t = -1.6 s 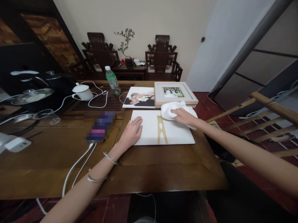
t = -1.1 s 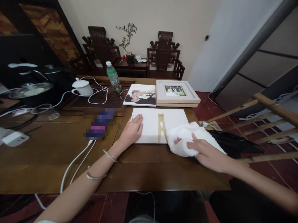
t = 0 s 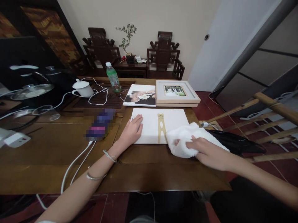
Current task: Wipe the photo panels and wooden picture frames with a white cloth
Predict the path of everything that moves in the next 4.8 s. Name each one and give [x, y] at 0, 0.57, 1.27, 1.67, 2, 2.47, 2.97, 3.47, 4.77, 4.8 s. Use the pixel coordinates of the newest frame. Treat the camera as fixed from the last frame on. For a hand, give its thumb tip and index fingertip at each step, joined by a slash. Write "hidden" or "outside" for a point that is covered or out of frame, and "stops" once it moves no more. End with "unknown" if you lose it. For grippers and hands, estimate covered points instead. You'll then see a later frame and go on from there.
white cloth: [189, 140] [178, 115] [182, 120] [164, 119] [168, 140] [165, 115] [164, 136] [160, 114] [148, 131] [149, 132]
left hand: [142, 125]/[145, 119] [142, 125]/[145, 118] [142, 124]/[145, 118] [142, 124]/[145, 118] [142, 124]/[144, 118] [142, 124]/[144, 116] [140, 124]/[144, 116] [140, 124]/[143, 116] [130, 113]/[136, 109] [131, 113]/[137, 109]
right hand: [200, 154]/[191, 157] [178, 125]/[175, 124] [188, 126]/[185, 126] [162, 133]/[153, 131] [171, 161]/[158, 161] [159, 125]/[150, 122] [162, 154]/[151, 153] [154, 124]/[146, 122] [152, 143]/[147, 149] [153, 145]/[149, 151]

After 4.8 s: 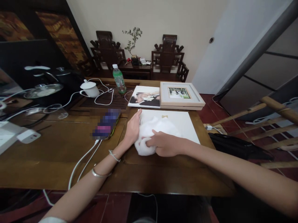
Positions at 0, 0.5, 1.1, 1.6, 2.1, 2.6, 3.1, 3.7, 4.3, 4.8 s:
white cloth: [155, 134] [161, 114] [158, 111] [190, 132] [187, 120] [189, 129] [187, 122] [189, 129] [186, 119] [190, 133]
left hand: [137, 114]/[142, 110] [145, 126]/[149, 120] stops
right hand: [159, 146]/[154, 153] [155, 116]/[152, 117] [156, 111]/[153, 111] [197, 138]/[196, 139] [189, 123]/[187, 122] [193, 136]/[192, 136] [190, 125]/[188, 125] [193, 137]/[192, 137] [190, 122]/[188, 121] [197, 145]/[194, 146]

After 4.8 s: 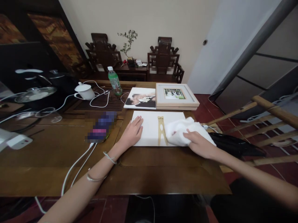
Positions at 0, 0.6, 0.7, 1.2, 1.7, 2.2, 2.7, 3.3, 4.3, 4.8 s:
white cloth: [184, 133] [177, 120] [173, 118] [170, 142] [165, 115] [169, 141] [161, 114] [161, 136] [157, 128] [143, 114]
right hand: [191, 145]/[188, 146] [176, 122]/[175, 121] [170, 120]/[167, 120] [169, 158]/[159, 159] [160, 123]/[152, 122] [168, 156]/[159, 159] [155, 121]/[149, 120] [162, 144]/[157, 149] [161, 133]/[159, 136] [139, 112]/[135, 114]

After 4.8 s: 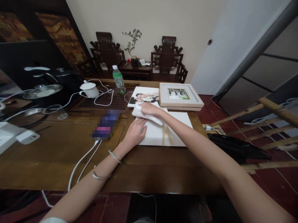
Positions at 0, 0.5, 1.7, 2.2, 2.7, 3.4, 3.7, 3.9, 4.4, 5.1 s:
white cloth: [147, 113] [181, 113] [187, 125] [187, 124] [187, 125] [185, 116] [185, 121] [191, 137] [184, 119] [191, 138]
right hand: [144, 111]/[140, 113] [178, 111]/[176, 109] [189, 132]/[189, 132] [193, 129]/[191, 129] [190, 132]/[190, 133] [188, 121]/[187, 120] [188, 130]/[187, 130] [199, 150]/[194, 153] [186, 123]/[185, 123] [200, 146]/[196, 148]

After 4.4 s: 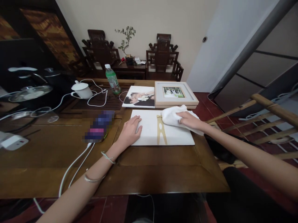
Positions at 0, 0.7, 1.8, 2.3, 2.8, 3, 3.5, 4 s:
white cloth: [178, 118] [185, 137] [168, 133] [165, 117] [168, 138] [164, 121] [163, 122] [162, 126]
right hand: [181, 122]/[180, 122] [194, 144]/[190, 147] [166, 147]/[159, 148] [161, 126]/[154, 127] [168, 152]/[161, 154] [162, 128]/[158, 131] [160, 136]/[152, 136] [160, 134]/[153, 135]

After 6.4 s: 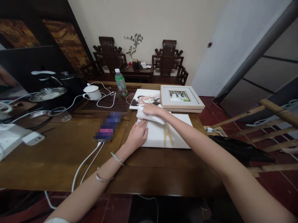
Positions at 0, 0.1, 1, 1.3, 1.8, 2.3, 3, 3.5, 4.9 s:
white cloth: [149, 115] [161, 113] [177, 115] [183, 116] [194, 143] [184, 120] [196, 148] [182, 121] [174, 134]
right hand: [143, 111]/[141, 114] [162, 111]/[161, 112] unknown

